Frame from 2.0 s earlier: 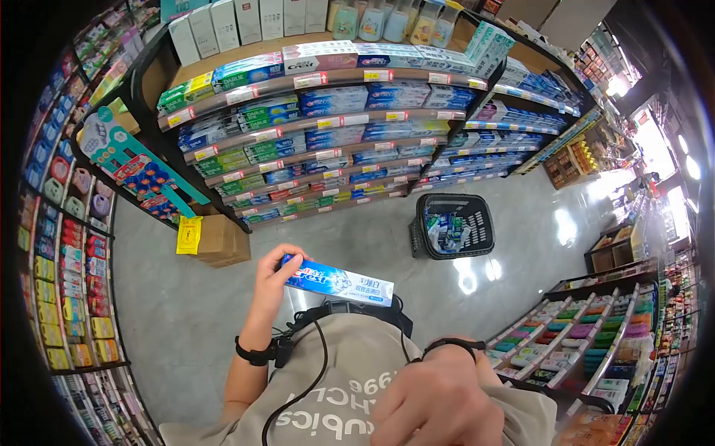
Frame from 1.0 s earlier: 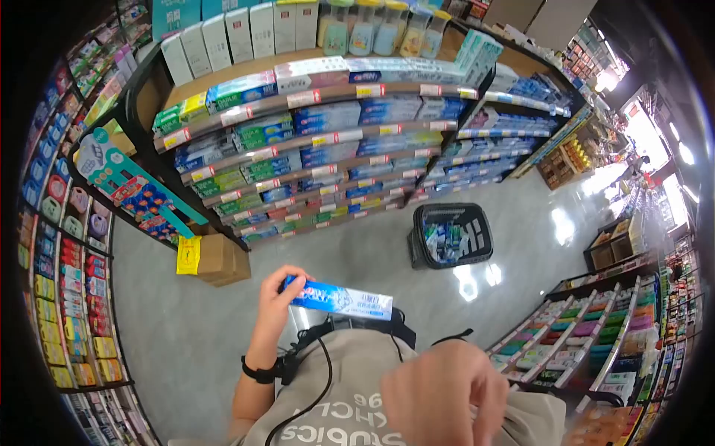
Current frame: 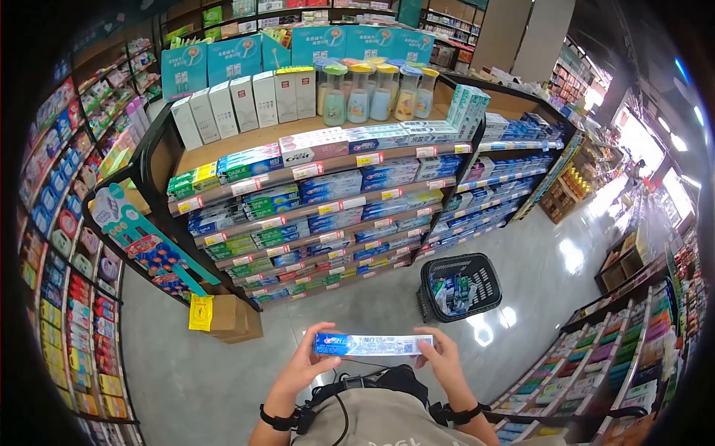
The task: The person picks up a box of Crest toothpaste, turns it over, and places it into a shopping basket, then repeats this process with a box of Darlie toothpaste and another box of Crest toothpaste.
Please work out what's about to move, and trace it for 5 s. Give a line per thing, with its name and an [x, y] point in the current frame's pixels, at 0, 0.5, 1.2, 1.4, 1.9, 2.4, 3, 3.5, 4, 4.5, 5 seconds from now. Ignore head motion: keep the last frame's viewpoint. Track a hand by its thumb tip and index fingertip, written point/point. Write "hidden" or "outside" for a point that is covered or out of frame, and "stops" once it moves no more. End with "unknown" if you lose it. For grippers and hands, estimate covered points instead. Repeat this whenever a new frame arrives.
blue and white Crest toothpaste box: [373, 345] [368, 344] [375, 345] [375, 344] [367, 341] [331, 356] [320, 361] [345, 349] [364, 325] [362, 283] [354, 214]
left hand: [339, 358]/[331, 327] [333, 347]/[328, 334] [341, 363]/[333, 332] [341, 358]/[332, 330] [327, 351]/[317, 321] [290, 334]/[281, 298] [278, 335]/[275, 308] [304, 337]/[298, 304] [320, 339]/[315, 329] [325, 298]/[318, 282] [325, 225]/[315, 215]
right hand: [414, 349]/[415, 330] [408, 356]/[409, 345] [421, 342]/[414, 341] [418, 349]/[419, 328] [408, 360]/[412, 328] [384, 399]/[386, 370] [377, 403]/[375, 378] [390, 388]/[392, 350] [428, 307]/[414, 330] [416, 274]/[408, 277] [391, 213]/[387, 216]

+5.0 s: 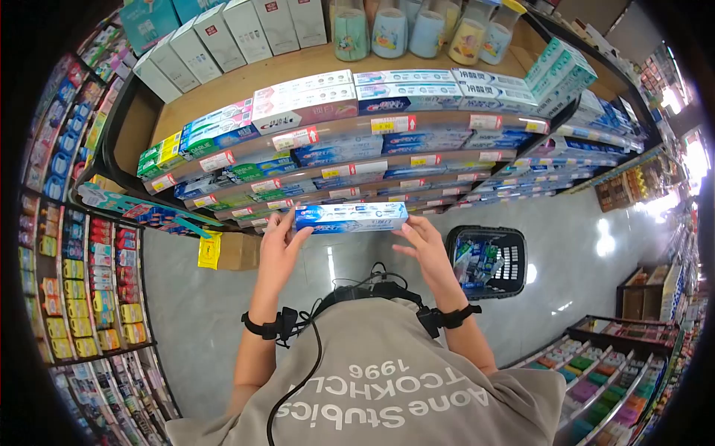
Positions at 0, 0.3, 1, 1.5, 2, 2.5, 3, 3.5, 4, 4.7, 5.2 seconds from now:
blue and white Crest toothpaste box: [351, 217] [374, 204] [418, 197] [408, 196] [404, 200] [398, 198] [380, 171] [346, 155] stops
left hand: [308, 233]/[297, 213] [329, 229]/[321, 194] [351, 155]/[336, 145] [340, 140]/[328, 134] [314, 136]/[313, 131] [308, 147]/[306, 144] [323, 152]/[311, 145] [325, 168]/[305, 155] [331, 160]/[311, 168] [329, 162]/[312, 161] [347, 195]/[356, 161]
right hand: [406, 226]/[402, 221] [422, 193]/[416, 190] [458, 200]/[455, 198] [446, 197]/[445, 194] [440, 199]/[440, 196] [435, 195]/[435, 192] [417, 174]/[419, 171] [378, 151]/[386, 155] [385, 151]/[382, 147] [457, 205]/[454, 201] [508, 306]/[506, 302]

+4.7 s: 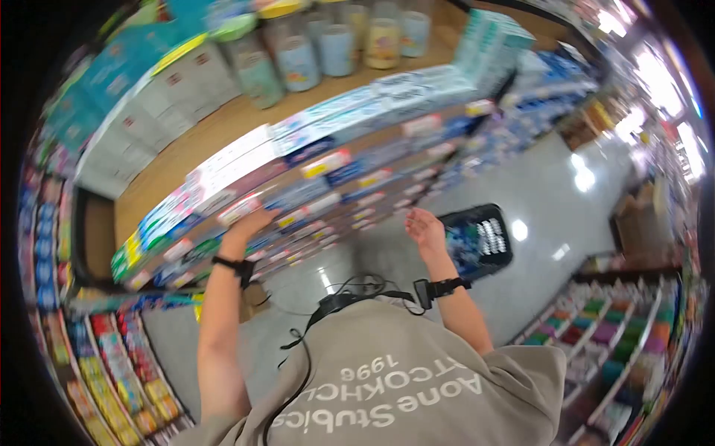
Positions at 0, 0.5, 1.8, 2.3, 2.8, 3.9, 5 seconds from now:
blue and white Darlie toothpaste box: hidden hidden [464, 266] [473, 258] [446, 263] outside [168, 358]
left hand: [281, 213]/[266, 214] [304, 247]/[302, 213] [431, 259]/[429, 257] [426, 276]/[422, 271] [344, 371]/[339, 360] outside/[194, 444] [145, 382]/[147, 360]
right hand: [418, 215]/[414, 211] [500, 288]/[497, 284] [455, 254]/[459, 261] [464, 255]/[465, 263] [449, 272]/[453, 275] [262, 436]/[248, 430] [186, 342]/[181, 324]

